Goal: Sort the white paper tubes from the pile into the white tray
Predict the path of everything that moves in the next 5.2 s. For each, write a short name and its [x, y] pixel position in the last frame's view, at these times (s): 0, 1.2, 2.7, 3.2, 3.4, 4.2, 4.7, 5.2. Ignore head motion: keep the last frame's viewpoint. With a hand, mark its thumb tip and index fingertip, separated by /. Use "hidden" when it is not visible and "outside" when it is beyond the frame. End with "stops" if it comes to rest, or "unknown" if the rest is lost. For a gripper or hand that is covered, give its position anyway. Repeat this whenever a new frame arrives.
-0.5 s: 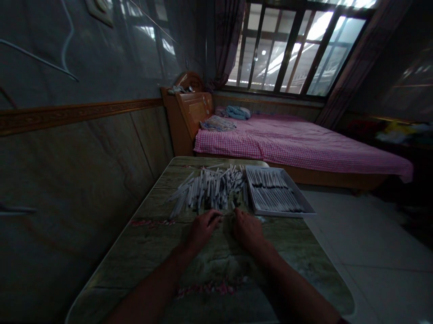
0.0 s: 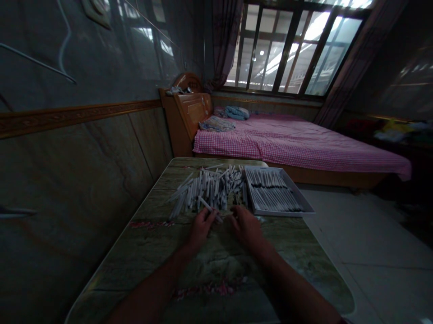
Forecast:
white pen tube: [210, 209] [203, 207] [200, 207] [207, 208] [200, 204] [202, 206] stops
thin pen refill: hidden [234, 206] [223, 215] [223, 213] hidden hidden hidden hidden
left hand: [218, 211]/[217, 213] [208, 204]/[206, 206] [203, 202]/[202, 206] [212, 205]/[210, 207] [203, 203]/[202, 203] [209, 204]/[208, 205] stops
right hand: [231, 218]/[230, 212] [243, 219]/[238, 214] [237, 227]/[226, 222] [234, 216]/[227, 212] [238, 209]/[231, 204] [232, 205]/[229, 204] [221, 206]/[222, 202] [219, 208]/[220, 206]

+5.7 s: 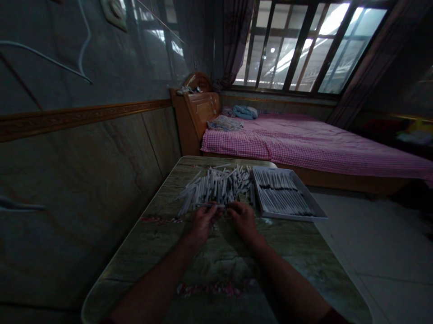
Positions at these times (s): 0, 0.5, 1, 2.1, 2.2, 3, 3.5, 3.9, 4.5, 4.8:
white pen tube: [212, 205] [211, 206] [211, 205] [212, 207] [212, 207] [213, 207] [217, 205] [257, 200] [255, 198] [255, 198]
left hand: [218, 205]/[215, 204] [218, 206]/[214, 204] [219, 206]/[214, 206] [219, 207]/[215, 207] [218, 207]/[215, 207] [221, 208]/[217, 208] [224, 213]/[221, 207] [237, 201]/[243, 200] [243, 192]/[243, 191] [243, 193]/[244, 192]
right hand: [229, 210]/[226, 208] [228, 210]/[225, 210] [228, 211]/[226, 216] [228, 210]/[227, 218] [228, 209]/[227, 219] [225, 210]/[225, 220] [226, 207]/[230, 217] [260, 207]/[257, 212] [257, 206]/[254, 209] [257, 206]/[253, 210]

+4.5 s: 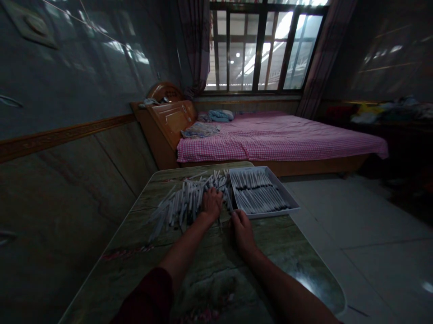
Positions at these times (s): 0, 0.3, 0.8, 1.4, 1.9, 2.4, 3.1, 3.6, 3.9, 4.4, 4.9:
white pen tube: [229, 203] [229, 204] [223, 208] [213, 220] [207, 223] [204, 225] [205, 232] [204, 230] [241, 197] [245, 200] hidden
left hand: [221, 199]/[221, 198] [221, 199]/[222, 198] [208, 215]/[203, 212] [199, 224]/[191, 222] [197, 226]/[192, 223] [193, 221]/[192, 220] [196, 225]/[195, 226] [196, 222]/[195, 215] [185, 220]/[185, 212] [191, 223]/[192, 217] [184, 222]/[190, 219]
right hand: [232, 211]/[230, 216] [231, 212]/[229, 216] [231, 218]/[226, 215] [226, 225]/[220, 221] [225, 227]/[219, 223] [221, 230]/[214, 226] [213, 236]/[222, 243] [215, 235]/[221, 241] [242, 204]/[241, 205] [249, 204]/[250, 205] [245, 201]/[244, 201]

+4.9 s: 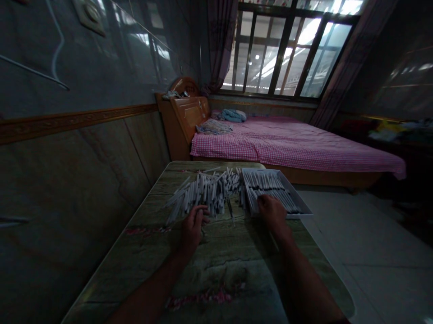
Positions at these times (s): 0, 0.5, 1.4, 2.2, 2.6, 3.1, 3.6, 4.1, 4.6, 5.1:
pile of white tubes: [207, 191] [207, 191] [207, 191] [207, 191] [207, 191] [207, 191] [211, 191] [214, 192] stops
left hand: [202, 210]/[206, 209] [202, 209]/[206, 210] [207, 214]/[211, 213] [185, 207]/[186, 202] [172, 209]/[167, 204] [171, 207]/[167, 206] unknown
right hand: [258, 200]/[257, 200] [222, 206]/[226, 204] [230, 213]/[230, 215] [234, 208]/[231, 205] stops

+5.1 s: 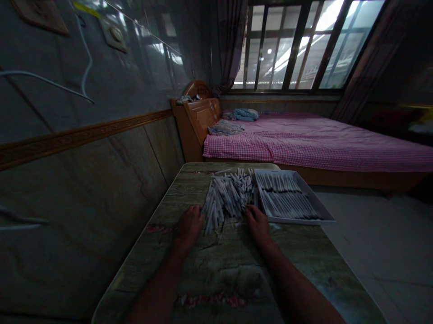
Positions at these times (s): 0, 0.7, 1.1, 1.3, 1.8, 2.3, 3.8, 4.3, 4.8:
white pen tube: hidden hidden hidden hidden hidden [204, 217] [201, 204] [206, 197] [208, 207]
left hand: [201, 214]/[202, 210] [196, 202]/[195, 203] [202, 203]/[201, 203] [191, 203]/[192, 202] [192, 209]/[191, 206] [207, 220]/[203, 223] [211, 206]/[206, 207] [198, 203]/[198, 203] [211, 206]/[208, 206]
right hand: [247, 210]/[242, 207] [238, 218]/[233, 214] [240, 217]/[236, 215] [241, 216]/[237, 214] [243, 214]/[239, 211] [244, 212]/[240, 209] [237, 221]/[232, 218] [227, 222]/[225, 222] [220, 225]/[219, 225]

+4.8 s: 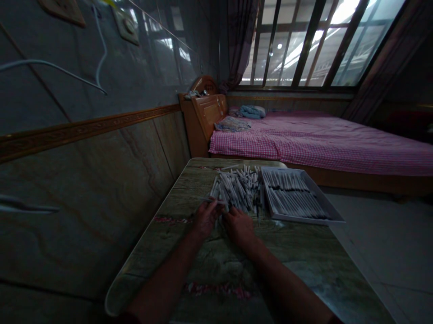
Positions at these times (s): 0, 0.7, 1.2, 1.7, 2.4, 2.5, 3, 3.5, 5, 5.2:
white pen tube: [215, 201] [221, 204] [222, 205] [222, 206] [226, 208] [226, 208] [227, 209] [226, 208] [226, 211] [245, 215]
left hand: [218, 200]/[215, 200] [226, 204]/[222, 204] [227, 206]/[223, 205] [228, 207]/[224, 206] [231, 209]/[227, 208] [230, 208]/[226, 207] [233, 208]/[227, 208] [232, 208]/[227, 208] [237, 216]/[232, 217] [239, 220]/[240, 216]
right hand: [226, 220]/[224, 220] [241, 205]/[240, 204] [239, 206]/[238, 206] [240, 208]/[237, 210] [243, 209]/[241, 220] [242, 209]/[240, 216] [242, 210]/[240, 217] [241, 212]/[239, 219] [236, 213]/[241, 224] [255, 210]/[258, 222]

